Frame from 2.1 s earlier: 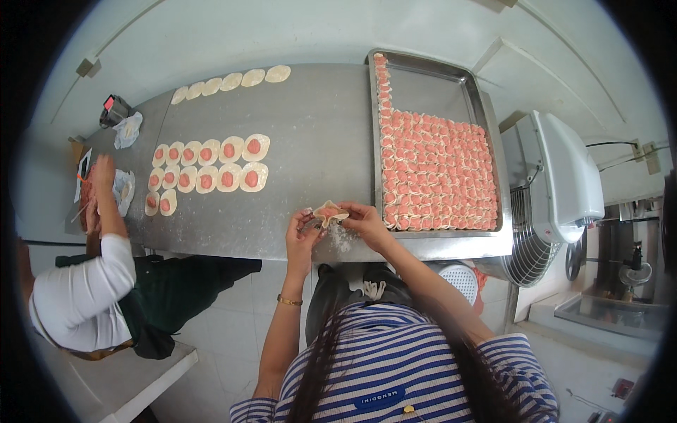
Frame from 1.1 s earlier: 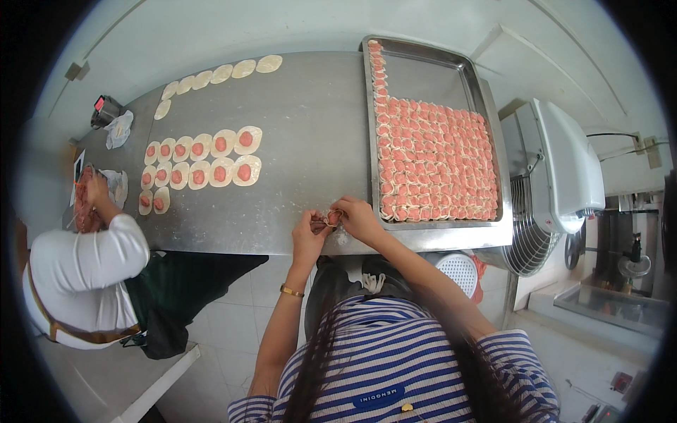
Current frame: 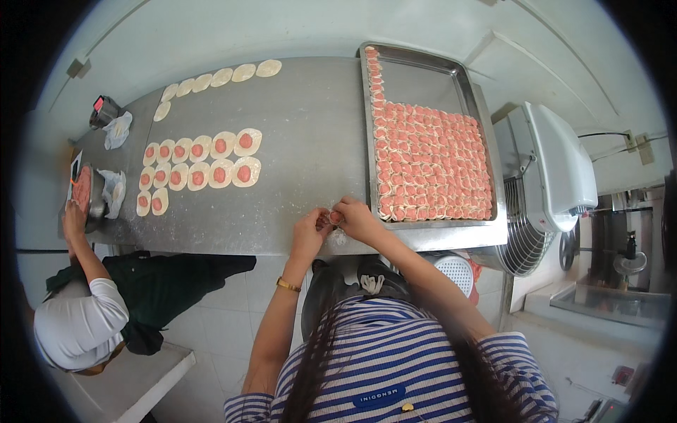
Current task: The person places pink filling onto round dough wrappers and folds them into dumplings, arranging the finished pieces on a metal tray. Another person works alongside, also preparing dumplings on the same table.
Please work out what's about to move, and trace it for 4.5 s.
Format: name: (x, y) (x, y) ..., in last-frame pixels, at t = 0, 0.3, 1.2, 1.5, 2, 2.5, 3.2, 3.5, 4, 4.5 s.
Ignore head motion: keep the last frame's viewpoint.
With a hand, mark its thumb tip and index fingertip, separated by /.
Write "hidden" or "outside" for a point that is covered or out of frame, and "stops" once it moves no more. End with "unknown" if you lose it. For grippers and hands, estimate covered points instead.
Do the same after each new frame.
dough wrapper with pink filling: (335, 217) (333, 216) (334, 213) (332, 213) (381, 122) (386, 99) (384, 101) (382, 100) (384, 101) (389, 98)
dough wrapper with pink filling: (245, 172) (245, 172) (245, 172) (245, 172) (245, 172) (245, 172) (245, 172) (244, 174) (241, 183) (281, 175)
left hand: (331, 224)/(327, 215) (330, 224)/(326, 215) (331, 224)/(326, 216) (327, 221)/(324, 216) (269, 212)/(266, 208) (265, 213)/(263, 212) (236, 195)/(228, 200) (235, 194)/(229, 199) (228, 197)/(229, 194) (263, 191)/(268, 183)
right hand: (343, 217)/(337, 211) (341, 216)/(333, 208) (343, 213)/(333, 204) (338, 216)/(330, 209) (375, 133)/(373, 121) (384, 102)/(380, 97) (381, 108)/(377, 101) (382, 106)/(375, 100) (383, 105)/(376, 100) (332, 150)/(327, 145)

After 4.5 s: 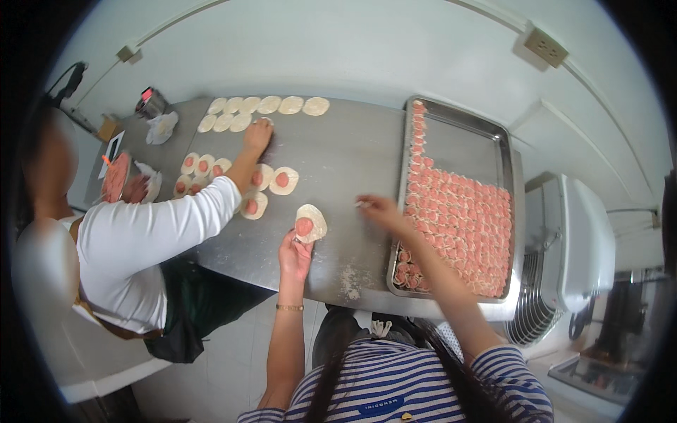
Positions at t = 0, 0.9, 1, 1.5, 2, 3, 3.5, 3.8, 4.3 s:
dough wrapper with pink filling: (308, 224) (337, 256) (339, 255) (342, 256) (347, 268) stops
left hand: (289, 233)/(295, 225) (329, 259)/(330, 254) (329, 259)/(329, 256) (332, 264)/(330, 259) (349, 272)/(342, 264) (350, 275)/(347, 265) (352, 274)/(348, 266) (349, 272)/(346, 263) (308, 236)/(303, 230)
right hand: (361, 206)/(357, 199) (347, 258)/(345, 250) (346, 257)/(346, 250) (354, 260)/(351, 251) (357, 265)/(352, 258) (354, 267)/(354, 263) (360, 269)/(354, 261) (360, 267)/(354, 258) (356, 271)/(345, 262)

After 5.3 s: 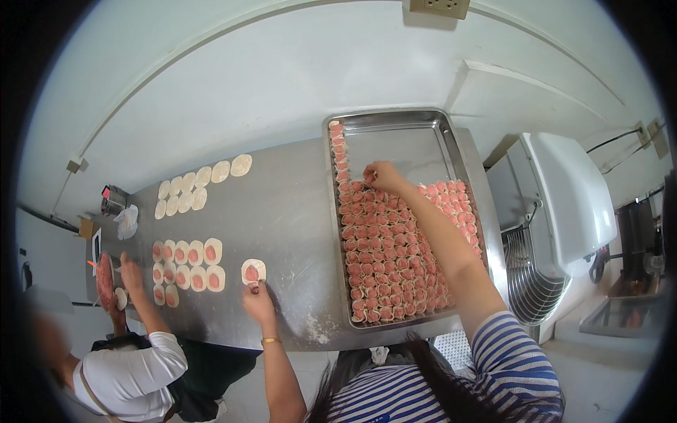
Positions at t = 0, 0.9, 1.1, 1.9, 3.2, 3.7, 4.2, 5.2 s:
dough wrapper with pink filling: (253, 273) (257, 276) (259, 284) (259, 297) (286, 314) (279, 321) (290, 321) (301, 326)
left hand: (260, 282)/(257, 286) (264, 286)/(260, 289) (264, 293)/(260, 294) (261, 296)/(262, 289) (292, 310)/(290, 301) (289, 313)/(286, 310) (298, 315)/(293, 310) (315, 321)/(308, 313)
right hand: (370, 181)/(366, 175) (366, 182)/(361, 178) (369, 183)/(363, 176) (297, 282)/(293, 277) (310, 307)/(305, 298) (304, 312)/(300, 302) (312, 311)/(305, 300) (326, 309)/(317, 304)

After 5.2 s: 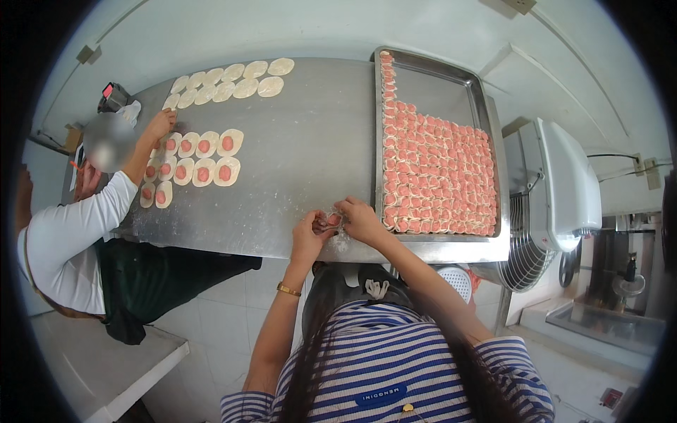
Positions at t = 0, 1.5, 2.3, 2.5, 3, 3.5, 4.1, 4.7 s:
dough wrapper with pink filling: (332, 220) (330, 212) (428, 113) (433, 99) (419, 108) (416, 108) (416, 108) (422, 108)
dough wrapper with pink filling: (226, 171) (226, 171) (232, 171) (246, 183) (263, 189) (263, 193) (253, 194) (308, 194)
left hand: (332, 228)/(326, 219) (292, 217)/(287, 208) (229, 186)/(224, 191) (237, 203)/(236, 211) (250, 215)/(249, 220) (240, 217)/(240, 218) (234, 210)/(237, 205) (294, 201)/(298, 193)
right hand: (345, 217)/(337, 210) (340, 222)/(325, 209) (423, 122)/(425, 106) (425, 106)/(427, 94) (411, 113)/(408, 108) (408, 114)/(404, 109) (417, 110)/(409, 102) (326, 189)/(321, 188)

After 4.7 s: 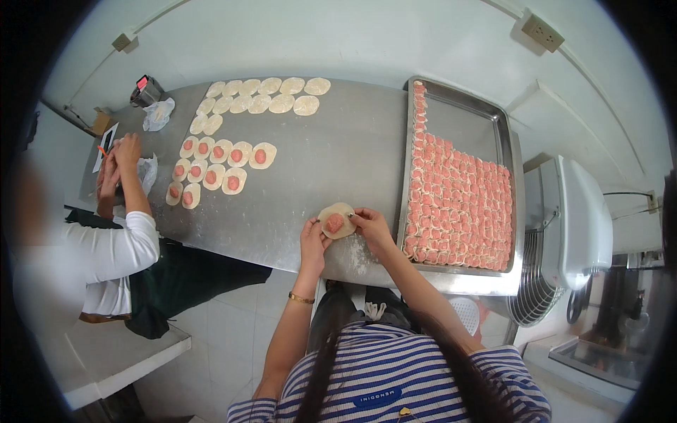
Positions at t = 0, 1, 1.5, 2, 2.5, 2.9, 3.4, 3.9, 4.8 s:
dough wrapper with pink filling: (335, 221) (344, 224) (353, 231) (353, 241) (356, 240) (355, 243) (358, 239) (360, 236) (353, 228)
left hand: (319, 224)/(323, 216) (338, 230)/(336, 227) (342, 238)/(340, 232) (352, 248)/(350, 237) (355, 246)/(350, 238) (356, 247)/(352, 237) (359, 244)/(354, 237) (357, 242)/(355, 233) (352, 235)/(349, 225)
right hand: (350, 216)/(346, 214) (355, 233)/(354, 221) (363, 237)/(359, 224) (366, 238)/(360, 229) (362, 240)/(359, 233) (362, 239)/(359, 232) (370, 238)/(364, 229) (369, 237)/(364, 227) (363, 232)/(357, 223)

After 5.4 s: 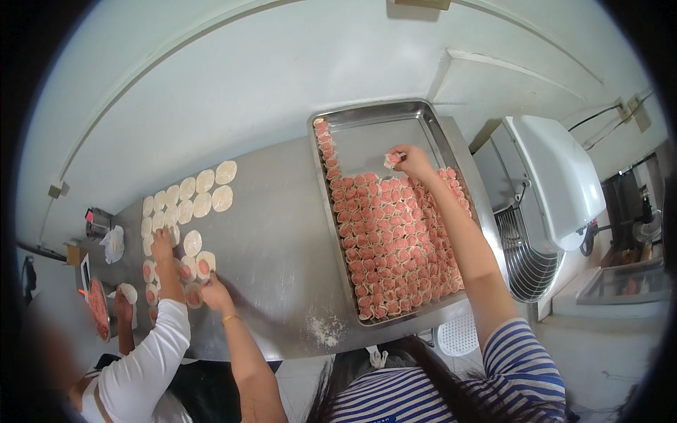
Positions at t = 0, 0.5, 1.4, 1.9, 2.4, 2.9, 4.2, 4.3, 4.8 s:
dough wrapper with pink filling: (394, 160) (379, 172) (378, 175) (378, 175) (378, 178) stops
dough wrapper with pink filling: (205, 265) (208, 272) (249, 303) (250, 304) (249, 306) (296, 311) (309, 315) stops
left hand: (212, 274)/(207, 282) (212, 279)/(210, 285) (248, 315)/(244, 316) (241, 315)/(239, 312) (245, 316)/(244, 310) (286, 318)/(287, 311) (306, 318)/(302, 311) (308, 316)/(305, 313) (318, 317)/(310, 309)
right hand: (394, 168)/(386, 157) (384, 175)/(373, 172) (372, 178)/(362, 169) (371, 175)/(361, 166) (363, 193)/(350, 180) (310, 297)/(307, 294) (327, 306)/(320, 297) (327, 310)/(318, 297) (325, 305)/(316, 300)

